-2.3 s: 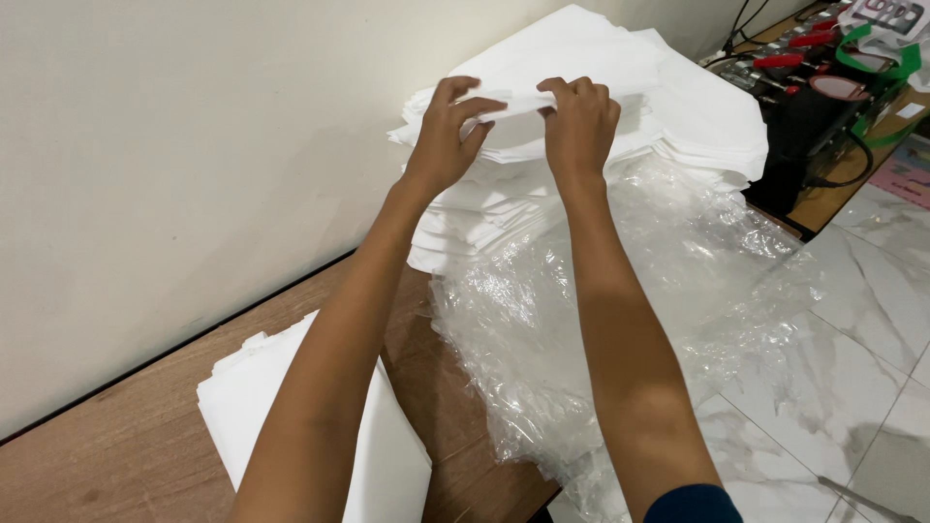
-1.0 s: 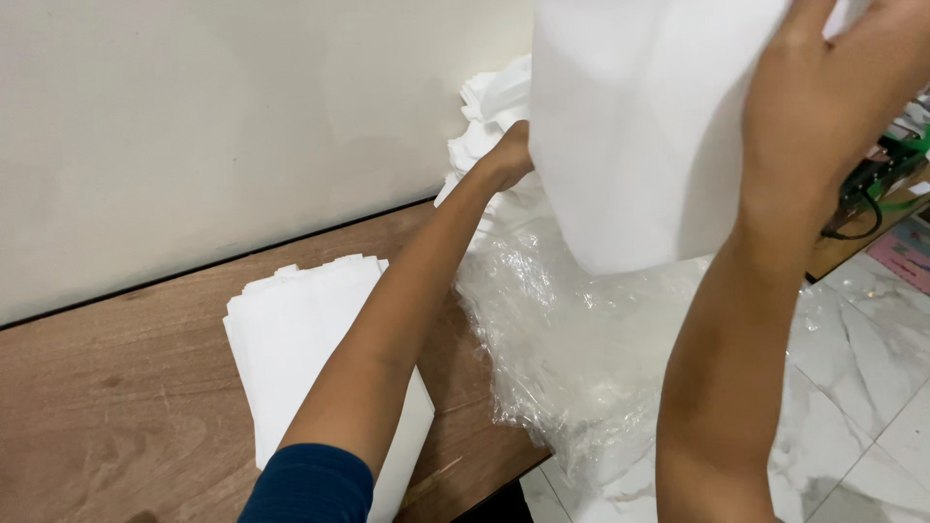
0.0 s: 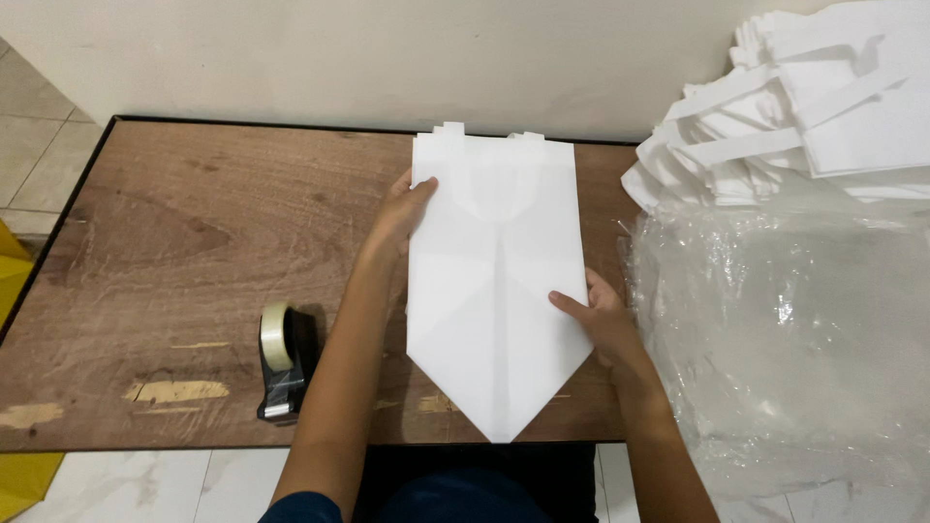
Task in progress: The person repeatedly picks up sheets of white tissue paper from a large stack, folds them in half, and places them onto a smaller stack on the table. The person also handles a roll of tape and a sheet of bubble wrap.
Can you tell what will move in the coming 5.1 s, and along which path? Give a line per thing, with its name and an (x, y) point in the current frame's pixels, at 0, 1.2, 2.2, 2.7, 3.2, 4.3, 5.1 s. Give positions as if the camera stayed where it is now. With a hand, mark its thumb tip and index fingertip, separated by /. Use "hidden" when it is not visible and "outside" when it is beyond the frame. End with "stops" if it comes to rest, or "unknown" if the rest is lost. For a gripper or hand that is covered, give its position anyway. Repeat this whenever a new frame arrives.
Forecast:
white fabric bag: (497, 276) (501, 270) (510, 290) (510, 290) (510, 290) hidden hidden
white fabric bag: (865, 90) (865, 90) outside outside outside (494, 276) (483, 275)
left hand: (438, 177)/(428, 163) (471, 246)/(424, 201) (753, 87)/(734, 101) outside outside (410, 216)/(416, 217) (433, 249)/(410, 221)
right hand: (552, 291)/(563, 269) (533, 245)/(566, 214) outside outside outside (534, 197)/(539, 183) (530, 257)/(562, 233)

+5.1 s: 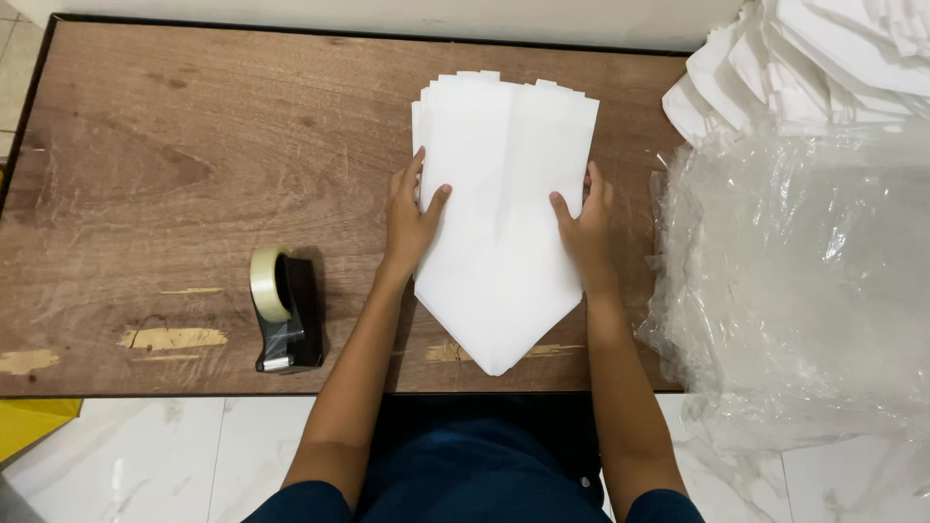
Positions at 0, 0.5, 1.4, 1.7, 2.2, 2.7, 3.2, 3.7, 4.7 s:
white fabric bag: (503, 218) (502, 210) (505, 192) (503, 190) (504, 192) (503, 191) (506, 193) (502, 181) (505, 179)
stack of flat white bags: (501, 222) (500, 215) (500, 201) (498, 202) (499, 202) (498, 202) (500, 202) (497, 196) (501, 194)
left hand: (446, 186)/(418, 152) (448, 203)/(437, 161) (491, 332)/(493, 300) (480, 285)/(491, 261) (480, 295)/(509, 290) (488, 300)/(497, 283) (496, 323)/(499, 313) (483, 292)/(492, 298) (491, 293)/(492, 308)
right hand: (556, 195)/(593, 167) (538, 202)/(562, 164) (498, 318)/(497, 314) (509, 347)/(525, 343) (508, 333)/(507, 333) (500, 351)/(514, 341) (512, 330)/(510, 323) (498, 362)/(499, 339) (494, 346)/(493, 333)

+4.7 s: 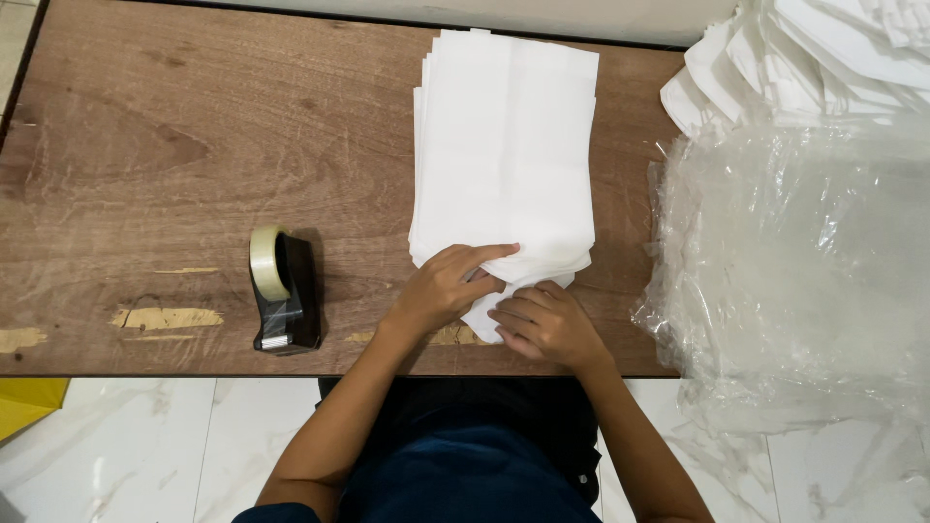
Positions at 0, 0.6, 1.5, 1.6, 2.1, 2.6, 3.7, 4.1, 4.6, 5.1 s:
left hand: (494, 271)/(494, 287) (497, 288)/(508, 287) (502, 306)/(501, 292) (499, 294)/(503, 286) (496, 276)/(500, 288) (496, 268)/(507, 271) (496, 264)/(514, 275) (505, 298)/(504, 291) (503, 277)/(507, 277) (509, 301)/(524, 289)
right hand: (495, 328)/(494, 315) (513, 292)/(513, 291) (507, 300)/(512, 300) (509, 294)/(516, 297) (499, 319)/(507, 318) (495, 339)/(502, 327) (495, 335)/(492, 316) (520, 293)/(532, 305) (495, 337)/(496, 326) (523, 295)/(526, 304)

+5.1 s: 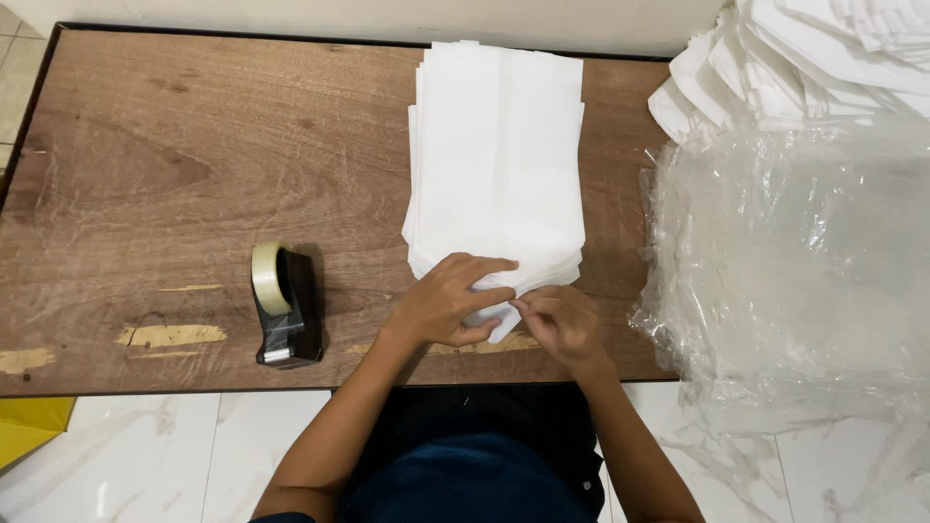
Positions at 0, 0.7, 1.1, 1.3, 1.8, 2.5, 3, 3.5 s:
clear plastic bag: hidden hidden hidden hidden hidden (844, 287) (829, 282) (863, 279)
left hand: (504, 309)/(518, 296) (500, 298)/(518, 291) (494, 281)/(515, 278) (492, 285)/(515, 284) (490, 320)/(509, 301) (514, 256)/(498, 211) (730, 259)/(778, 225) (831, 205)/(848, 200)
right hand: (517, 303)/(520, 312) (511, 306)/(517, 314) (476, 340)/(482, 334) (480, 330)/(488, 327) (507, 313)/(510, 308) (721, 264)/(776, 249) (749, 252)/(764, 239) (784, 316)/(913, 262)

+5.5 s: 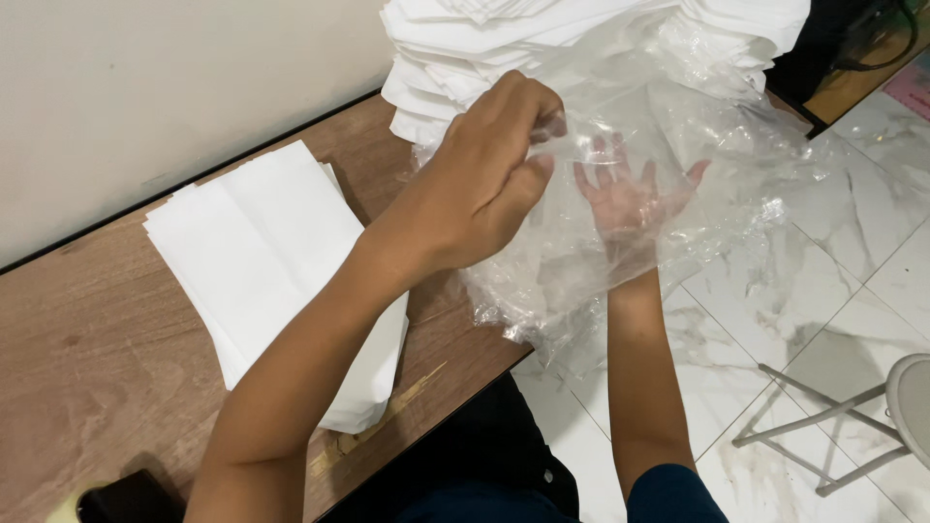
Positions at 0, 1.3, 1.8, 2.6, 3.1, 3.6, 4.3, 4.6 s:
clear plastic bag: (625, 153) (329, 316) (12, 400) (23, 376) (57, 357) (45, 366) (112, 393) (81, 411)
black tape dispenser with tape roll: (116, 504) (116, 504) (116, 504) outside outside (288, 331) (374, 149) (378, 149)
left hand: (541, 156)/(551, 143) outside outside outside outside outside (191, 464)/(169, 444) (194, 452)/(164, 436)
right hand: (708, 158)/(648, 158) (249, 125)/(255, 124) (156, 302)/(135, 310) outside outside/(156, 522) (341, 390)/(328, 307) (380, 182)/(395, 137) (385, 182)/(399, 138)

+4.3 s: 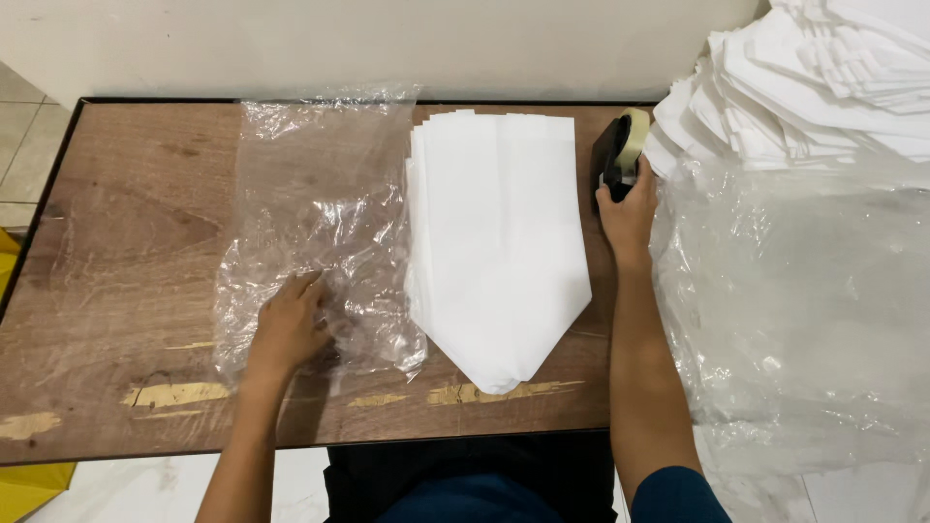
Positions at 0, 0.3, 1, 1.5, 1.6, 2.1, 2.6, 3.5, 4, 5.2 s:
white fabric bag: (503, 247) (503, 247) (498, 245) (492, 231) (495, 229) (505, 202) (506, 208) (519, 216) (515, 220) (528, 288)
stack of flat white bags: (498, 250) (498, 250) (495, 244) (491, 230) (494, 227) (501, 200) (502, 205) (509, 206) (507, 208) (490, 144)
clear plastic bag: (323, 240) (295, 240) (294, 242) (294, 242) (294, 242) (294, 242) (294, 242) (293, 249) (263, 229) (258, 240)
left hand: (333, 327)/(326, 302) (337, 319)/(322, 292) (503, 413)/(465, 345) (499, 372)/(477, 326) (504, 365)/(480, 317) (500, 342)/(494, 292) (504, 338)/(507, 290) (390, 327)/(357, 277) (393, 281)/(346, 233) (474, 397)/(479, 380)
right hand: (605, 187)/(647, 155) (605, 189)/(644, 157) (555, 251)/(575, 271) (547, 246)/(556, 245) (543, 240)/(555, 235) (555, 218)/(574, 214) (538, 283)/(589, 250) (531, 328)/(522, 285) (543, 331)/(523, 296) (585, 224)/(616, 213)

